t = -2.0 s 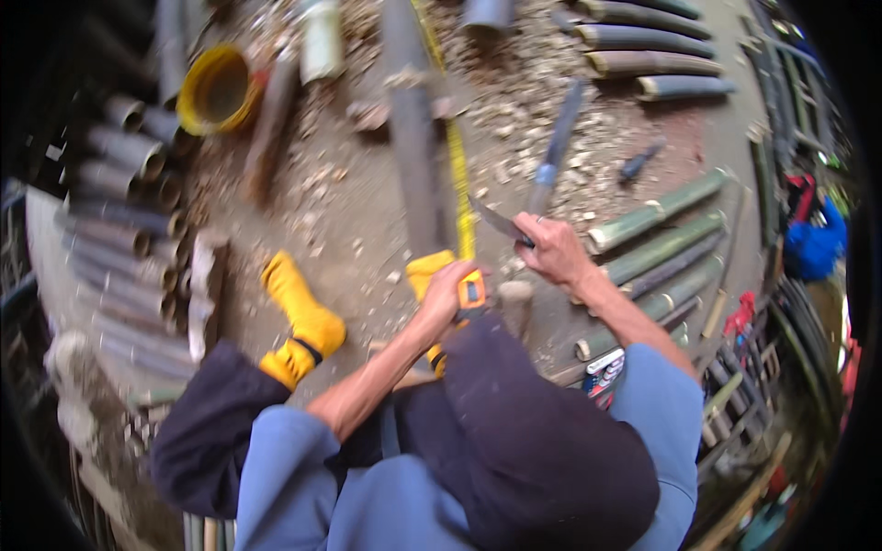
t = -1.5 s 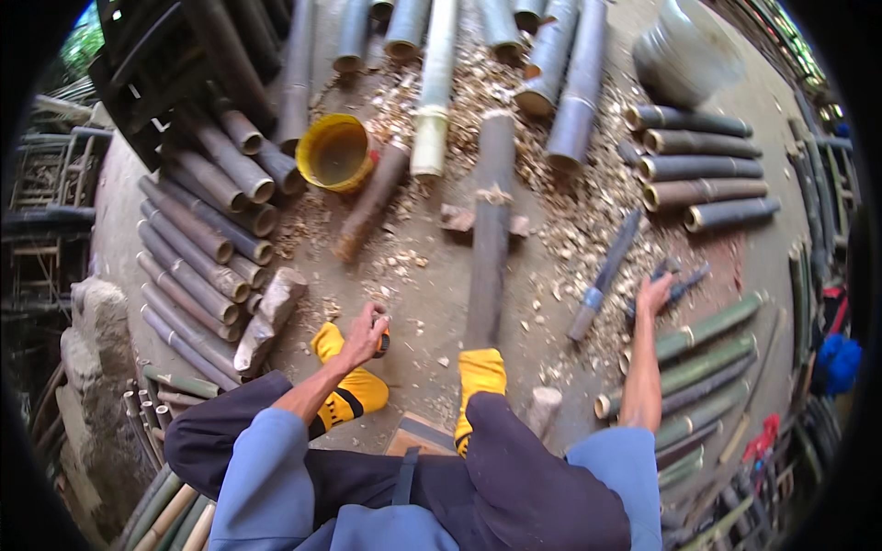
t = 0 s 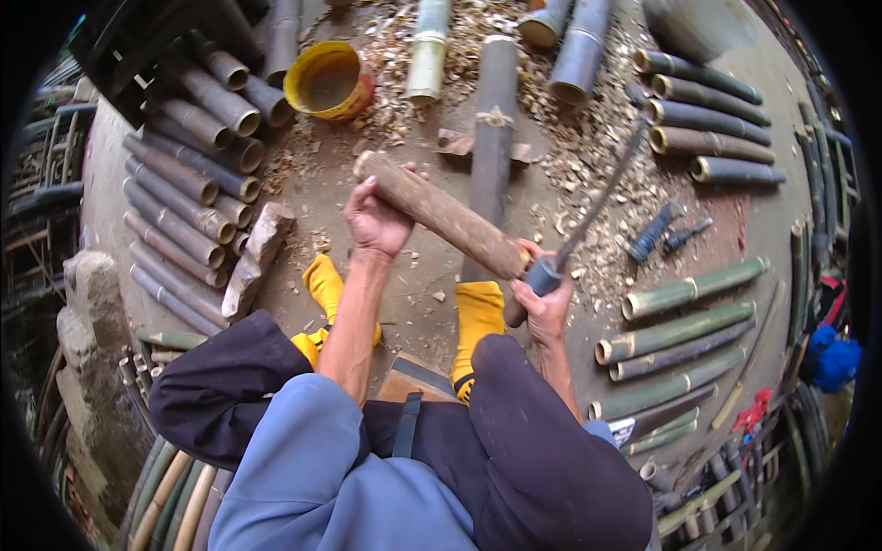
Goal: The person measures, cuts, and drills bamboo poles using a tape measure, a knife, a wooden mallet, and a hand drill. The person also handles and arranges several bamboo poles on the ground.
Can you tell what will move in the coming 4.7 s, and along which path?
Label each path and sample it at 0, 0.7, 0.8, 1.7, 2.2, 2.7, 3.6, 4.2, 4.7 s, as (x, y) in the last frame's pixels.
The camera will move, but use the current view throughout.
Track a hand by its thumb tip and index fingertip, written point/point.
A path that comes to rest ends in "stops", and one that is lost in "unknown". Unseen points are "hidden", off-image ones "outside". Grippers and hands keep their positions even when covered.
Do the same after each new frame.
long machete: (582, 227) (556, 222) (553, 217) (559, 208) (540, 188) (537, 183) (557, 235) (566, 262) (612, 255)
short brown bamboo tube: (441, 214) (431, 214) (434, 209) (427, 183) (466, 232) (470, 244) (476, 251) (475, 251) (404, 50)
left hand: (373, 182)/(390, 156) (378, 156)/(388, 153) (386, 151)/(391, 140) (399, 129)/(399, 110) (495, 241)/(470, 192) (504, 270)/(476, 217) (511, 281)/(477, 234) (505, 273)/(477, 224) (485, 73)/(444, 45)
right hand: (515, 285)/(536, 255) (496, 283)/(521, 259) (499, 283)/(522, 259) (516, 259)/(538, 239) (502, 243)/(523, 221) (499, 243)/(519, 221) (592, 268)/(595, 246) (606, 281)/(606, 269) (594, 312)/(618, 288)

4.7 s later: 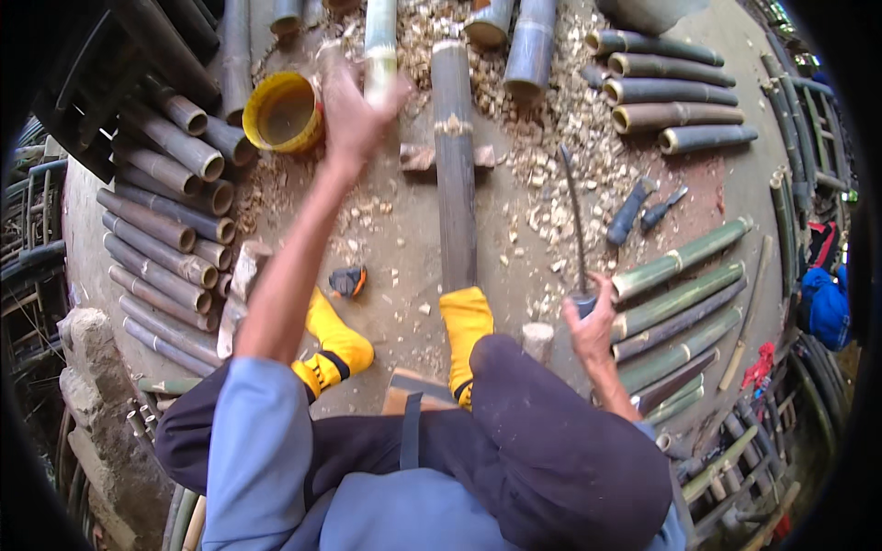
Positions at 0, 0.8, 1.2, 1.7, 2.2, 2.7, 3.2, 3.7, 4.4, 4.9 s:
long machete: (577, 241) (274, 122) (266, 140) (214, 174) (375, 178) (387, 170) (382, 179) (380, 179) (376, 178) (371, 184)
short brown bamboo tube: (332, 76) (328, 94) stops
wooden log mallet: (536, 342) (536, 342) (536, 342) (536, 342) (553, 315) (505, 179) (492, 180) (499, 42) (452, 139) (450, 158)
long dark bamboo pole: (455, 165) (443, 146) (450, 141) (441, 138) stops
left hand: (414, 84)/(370, 62) (357, 193)/(342, 186) (279, 212)/(254, 208) (197, 217)/(181, 193) (322, 222)/(321, 204) (348, 179)/(325, 188) (346, 185)/(327, 189) (345, 189)/(328, 190) (353, 182)/(329, 184) (351, 190)/(335, 189)
right hand: (570, 300)/(590, 271) (443, 219)/(476, 189) (438, 214)/(481, 179) (550, 345)/(583, 325) (545, 352)/(570, 311) (505, 236)/(548, 168) (501, 244)/(531, 175) (526, 151)/(575, 66) (479, 195)/(466, 123) (492, 213)/(475, 142)

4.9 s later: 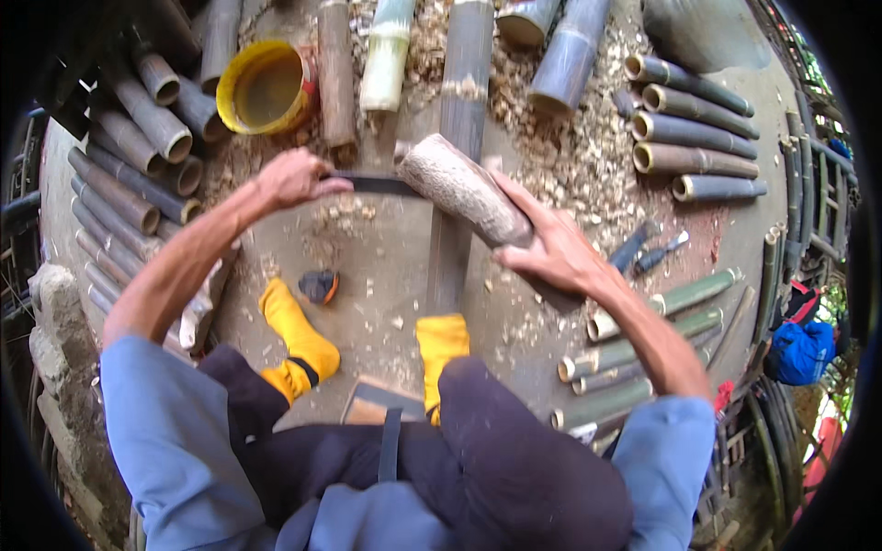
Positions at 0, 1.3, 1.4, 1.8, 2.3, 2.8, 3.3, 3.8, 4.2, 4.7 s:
long machete: (369, 183) (377, 237) (378, 237) (376, 236) (374, 232) (386, 221) (380, 218) (387, 243) (375, 202) (376, 177)
wooden log mallet: (482, 214) (510, 275) (509, 274) (508, 273) (452, 301) (449, 418) (452, 272) (487, 276) (539, 337) (549, 303)
left hand: (346, 189)/(328, 181) (310, 237)/(309, 222) (310, 237)/(310, 222) (309, 234)/(311, 218) (303, 232)/(307, 217) (318, 218)/(321, 203) (311, 216)/(317, 195) (323, 259)/(324, 236) (302, 221)/(310, 193) (308, 193)/(306, 174)
right hand: (503, 259)/(501, 171) (492, 308)/(535, 272) (493, 308)/(536, 270) (494, 308)/(535, 268) (501, 318)/(473, 275) (479, 360)/(454, 350) (500, 293)/(484, 270) (502, 326)/(530, 265) (528, 373)/(564, 327) (534, 344)/(577, 285)

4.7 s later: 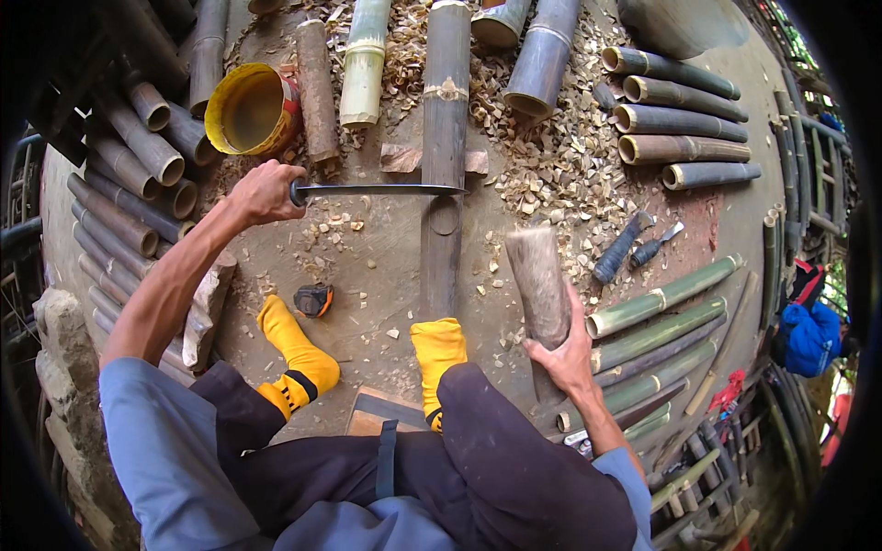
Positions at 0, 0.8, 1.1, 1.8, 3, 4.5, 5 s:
long machete: (362, 189) (365, 190) (367, 194) (379, 255) (367, 241) (375, 119) (377, 199)
wooden log mallet: (542, 303) (469, 198) (587, 68) (555, 263) (447, 311) (521, 221) (531, 239)
left hand: (297, 209)/(294, 191) (304, 207)/(300, 194) (301, 211)/(299, 194) (314, 249)/(316, 238) (299, 233)/(299, 217) (317, 196)/(315, 185) (314, 220)/(316, 196)
right hand: (529, 345)/(570, 282) (473, 237)/(479, 163) (483, 147)/(539, 53) (532, 289)/(559, 265) (467, 351)/(485, 293) (508, 274)/(551, 210) (517, 284)/(563, 220)

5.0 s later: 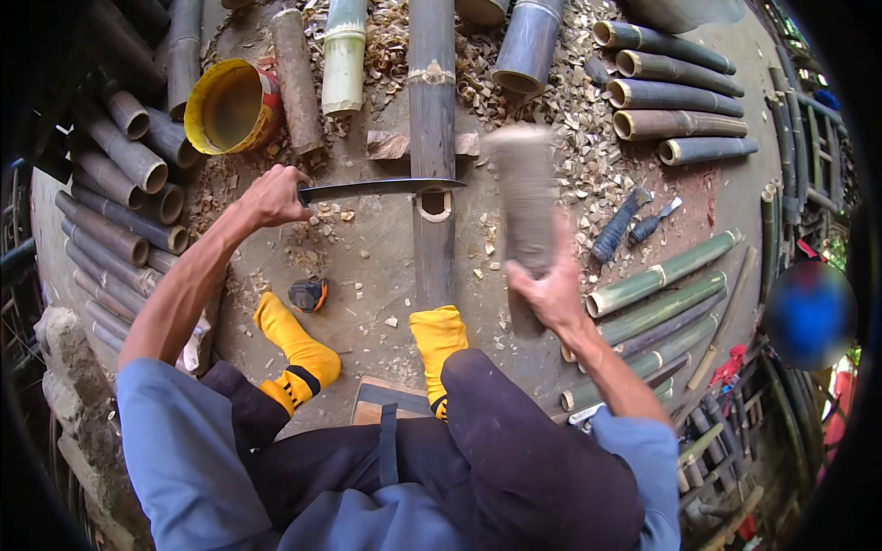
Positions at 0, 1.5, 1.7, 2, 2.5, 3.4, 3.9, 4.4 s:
short knife with dark wrapped handle: (617, 226) (617, 226) (617, 226) (617, 226) (617, 226) (652, 223) (253, 129) (301, 172)
long machete: (365, 187) (537, 188) (596, 137) (567, 124) stops
wooden log mallet: (525, 220) hidden (507, 223) stops
small gray stone: (597, 70) (597, 70) (597, 70) (597, 70) (668, 38) hidden hidden hidden
left hand: (302, 214)/(302, 189) (519, 286)/(509, 233) (455, 242)/(441, 204) (358, 245)/(355, 226) (369, 247)/(369, 234) (364, 216)/(365, 199) (370, 227)/(370, 211) (381, 253)/(385, 242)
right hand: (513, 269)/(557, 201) (486, 287)/(514, 248) (560, 208)/(578, 204) (589, 112)/(596, 103) (673, 47)/(680, 55) (638, 224)/(649, 218) (296, 156)/(326, 106) (320, 210)/(310, 130)

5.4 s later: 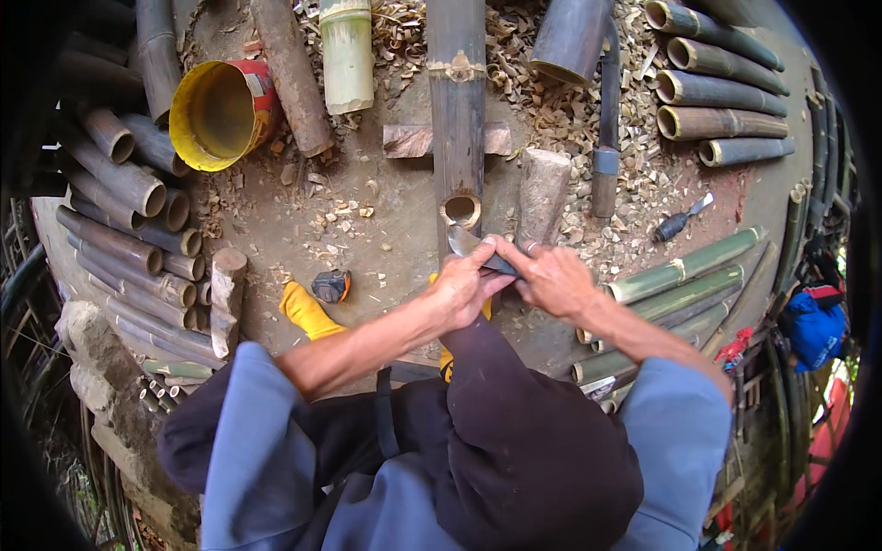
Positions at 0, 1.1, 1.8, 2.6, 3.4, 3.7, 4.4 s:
short knife with dark wrapped handle: (489, 255) (499, 241) (539, 166) (496, 204) (384, 174) (371, 276) (361, 214)
left hand: (487, 236)/(502, 242) (493, 224)/(510, 232) (465, 201)/(485, 191) (493, 283)/(479, 252) (344, 156)/(353, 148) (366, 290)/(363, 270) (328, 217)/(331, 202)
right hand: (518, 280)/(494, 237) (519, 254)/(508, 231) (493, 206)/(485, 191) (514, 259)/(514, 205) (375, 200)/(382, 162) (400, 277)/(386, 257) (371, 238)/(368, 200)

